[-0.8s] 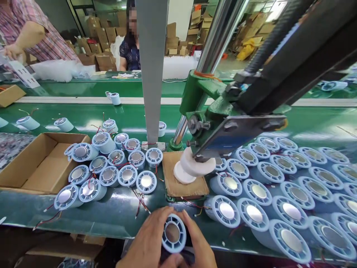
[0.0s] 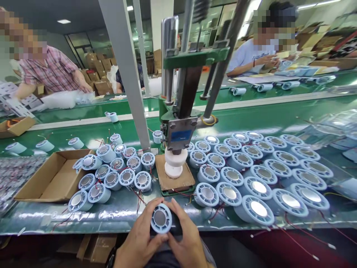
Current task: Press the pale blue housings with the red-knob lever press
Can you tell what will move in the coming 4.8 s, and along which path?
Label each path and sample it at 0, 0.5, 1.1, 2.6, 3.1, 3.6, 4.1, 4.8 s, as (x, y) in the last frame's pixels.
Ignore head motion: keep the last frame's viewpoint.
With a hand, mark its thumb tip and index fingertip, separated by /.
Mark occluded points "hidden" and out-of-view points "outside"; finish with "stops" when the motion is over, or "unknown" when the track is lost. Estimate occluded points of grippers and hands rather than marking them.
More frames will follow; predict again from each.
pale blue fan housing with wires: (161, 220) (162, 216) (168, 213) (150, 231) (149, 228) (152, 231) (153, 215) (161, 216)
pale blue slotted ring cover: (161, 218) (148, 205) (157, 211) hidden hidden hidden (153, 213) (161, 214)
left hand: (164, 234)/(160, 202) (146, 212)/(147, 192) (158, 224)/(153, 197) (141, 219)/(149, 215) (142, 218)/(149, 215) (139, 218)/(150, 214) (162, 224)/(150, 197) (163, 224)/(156, 202)
right hand: (171, 223)/(172, 200) (170, 222)/(172, 197) (174, 222)/(177, 196) (164, 244)/(157, 237) (160, 241)/(155, 224) (165, 247)/(159, 229) (174, 229)/(171, 207) (167, 223)/(163, 199)

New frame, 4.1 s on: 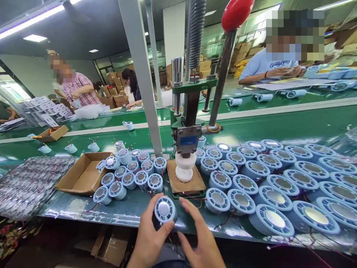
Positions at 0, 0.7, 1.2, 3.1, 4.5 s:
pale blue fan housing with wires: (165, 211) (172, 215) (171, 215) (171, 212) (167, 219)
pale blue slotted ring cover: (165, 209) (172, 213) (155, 207) (135, 213) (136, 207)
left hand: (173, 220)/(162, 195) (173, 221)/(167, 201) (157, 214)/(153, 195) (136, 217)/(135, 201) (170, 233)/(156, 199)
right hand: (184, 227)/(181, 206) (178, 224)/(174, 200) (174, 223)/(173, 201) (174, 220)/(170, 204) (175, 223)/(174, 203)

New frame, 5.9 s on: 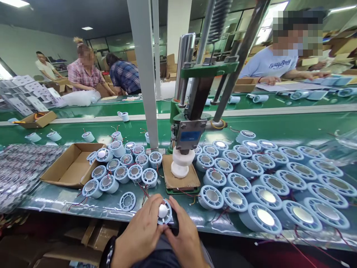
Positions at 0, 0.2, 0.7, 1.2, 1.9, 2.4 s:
pale blue fan housing with wires: (164, 213) (166, 213) (171, 211) (164, 210) stops
pale blue slotted ring cover: (128, 202) (128, 202) (128, 202) (127, 202) (163, 210) (165, 210)
left hand: (159, 224)/(167, 203) (159, 222)/(167, 202) (164, 223)/(167, 205) (126, 205)/(127, 194) (160, 219)/(157, 192) (165, 218)/(158, 195)

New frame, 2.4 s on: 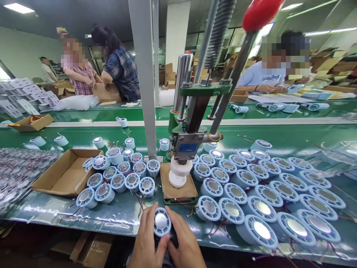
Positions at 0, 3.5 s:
pale blue fan housing with wires: (162, 223) (123, 219)
right hand: (172, 234)/(164, 208) (157, 174)/(155, 159)

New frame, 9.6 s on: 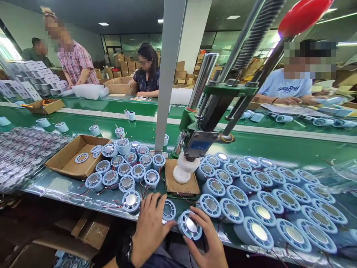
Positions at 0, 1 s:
pale blue fan housing with wires: (190, 226) (172, 216)
right hand: (189, 233)/(189, 216) (175, 220)/(180, 199)

